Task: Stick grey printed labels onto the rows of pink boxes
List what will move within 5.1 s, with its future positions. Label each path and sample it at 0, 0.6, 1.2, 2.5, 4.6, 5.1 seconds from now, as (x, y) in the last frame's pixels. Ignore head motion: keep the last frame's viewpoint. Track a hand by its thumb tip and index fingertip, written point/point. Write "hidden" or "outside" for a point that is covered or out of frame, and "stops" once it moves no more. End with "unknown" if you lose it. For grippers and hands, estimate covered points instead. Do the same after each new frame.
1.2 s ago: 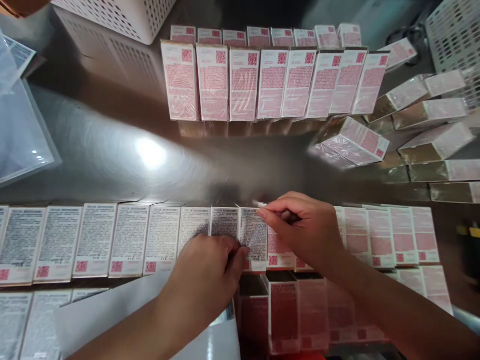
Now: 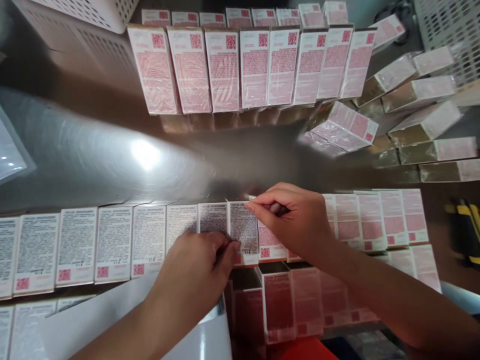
white label backing sheet: (143, 322) (151, 321) (150, 322) (179, 285) outside outside
left hand: (234, 240)/(226, 269) (237, 241)/(224, 272) (240, 241)/(224, 270) outside unknown
right hand: (250, 202)/(251, 209) (252, 204)/(257, 183) (247, 229)/(253, 189) outside unknown

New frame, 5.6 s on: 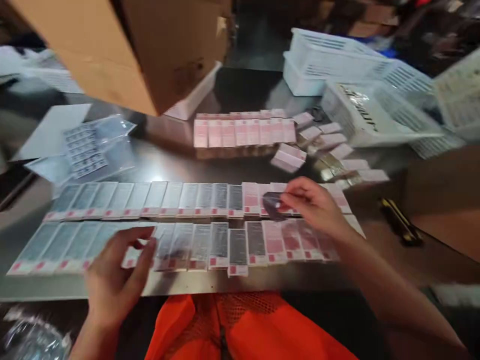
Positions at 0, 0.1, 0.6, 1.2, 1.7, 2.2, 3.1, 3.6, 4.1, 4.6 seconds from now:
grey printed label: hidden (279, 210) (289, 210) (276, 201) (264, 192) (258, 194) stops
left hand: (150, 239)/(148, 232) (210, 235)/(210, 228) (296, 219)/(285, 236) (270, 201)/(262, 220) (262, 201)/(255, 216) (255, 198)/(251, 214) (253, 199)/(249, 211) (251, 201)/(249, 213) (252, 200)/(250, 214) (255, 200)/(250, 215)

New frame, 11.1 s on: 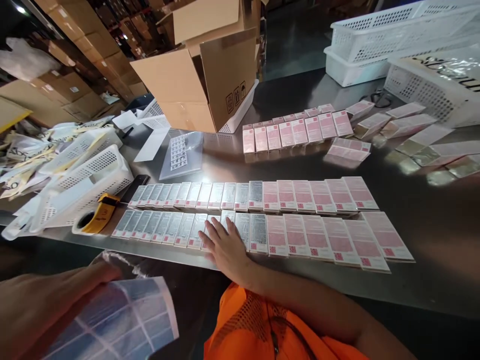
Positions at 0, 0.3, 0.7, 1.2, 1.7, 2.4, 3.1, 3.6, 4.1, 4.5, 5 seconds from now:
full sheet of grey labels: hidden (160, 310) (216, 233) (208, 230) (198, 241) (217, 240) (218, 244) (222, 246) (229, 247) stops
right hand: (206, 255)/(202, 230) (207, 252)/(201, 232) (247, 217)/(251, 208) (232, 261)/(235, 243) (234, 214)/(241, 207) (244, 221)/(246, 211) (242, 221)/(242, 219) (237, 224)/(240, 227) (245, 224)/(243, 219) (245, 220)/(247, 220) (245, 219)/(247, 220)

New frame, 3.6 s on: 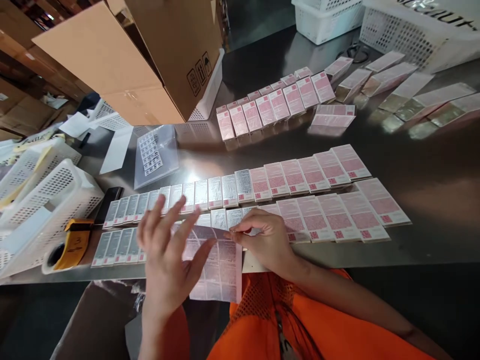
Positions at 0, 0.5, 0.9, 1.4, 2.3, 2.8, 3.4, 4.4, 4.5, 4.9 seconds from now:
grey printed label: hidden hidden hidden hidden (220, 227) (215, 226) (205, 301) (274, 217) (274, 222) (274, 221)
full sheet of grey labels: (212, 263) (221, 262) (223, 262) (223, 263) (207, 267) (202, 273) (188, 254) (227, 279) (226, 280) (222, 283)
left hand: (210, 236)/(200, 210) (219, 231)/(227, 233) (220, 227)/(226, 229) (222, 226)/(226, 228) (216, 213)/(222, 220) (215, 209)/(213, 224) (195, 211)/(199, 216) (268, 228)/(264, 241) (269, 230)/(264, 246) (268, 230)/(266, 246)
right hand: (226, 232)/(231, 234) (235, 229)/(232, 224) (235, 223)/(237, 222) (235, 222)/(237, 223) (234, 222)/(228, 211) (224, 222)/(220, 224) (222, 302)/(223, 308) (277, 205)/(284, 203) (277, 204)/(280, 205) (276, 204)/(279, 208)

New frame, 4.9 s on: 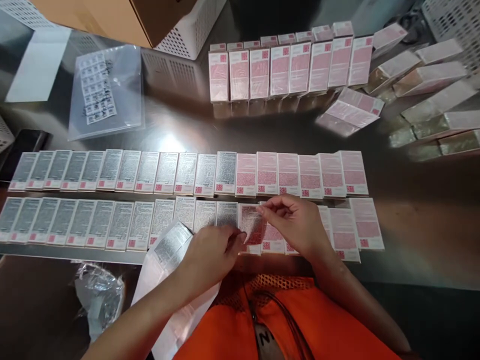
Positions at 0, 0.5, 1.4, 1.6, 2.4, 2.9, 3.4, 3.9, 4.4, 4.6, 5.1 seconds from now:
grey printed label: (251, 225) (250, 224) (250, 225) (250, 225) (249, 224) (250, 224) (250, 225) (234, 227) hidden hidden hidden
full sheet of grey labels: (173, 295) (173, 279) (175, 272) (176, 273) (183, 276) (188, 288) (203, 302) (195, 330) (160, 299) (132, 293) (132, 295)
left hand: (242, 234)/(236, 249) (239, 231)/(234, 249) (240, 231)/(234, 249) (240, 231)/(234, 248) (241, 230)/(234, 249) (244, 229)/(234, 251) (249, 232)/(230, 255) (227, 232)/(209, 259) (72, 243)/outside (92, 266)/(95, 217) (126, 256)/(128, 258)
right hand: (259, 207)/(262, 210) (258, 205)/(263, 209) (257, 205)/(262, 208) (258, 203)/(262, 209) (256, 207)/(268, 192) (257, 221)/(264, 194) (257, 220)/(266, 193) (253, 236)/(255, 215) (194, 264)/(202, 228) (190, 242)/(199, 223) (152, 256)/(156, 230)

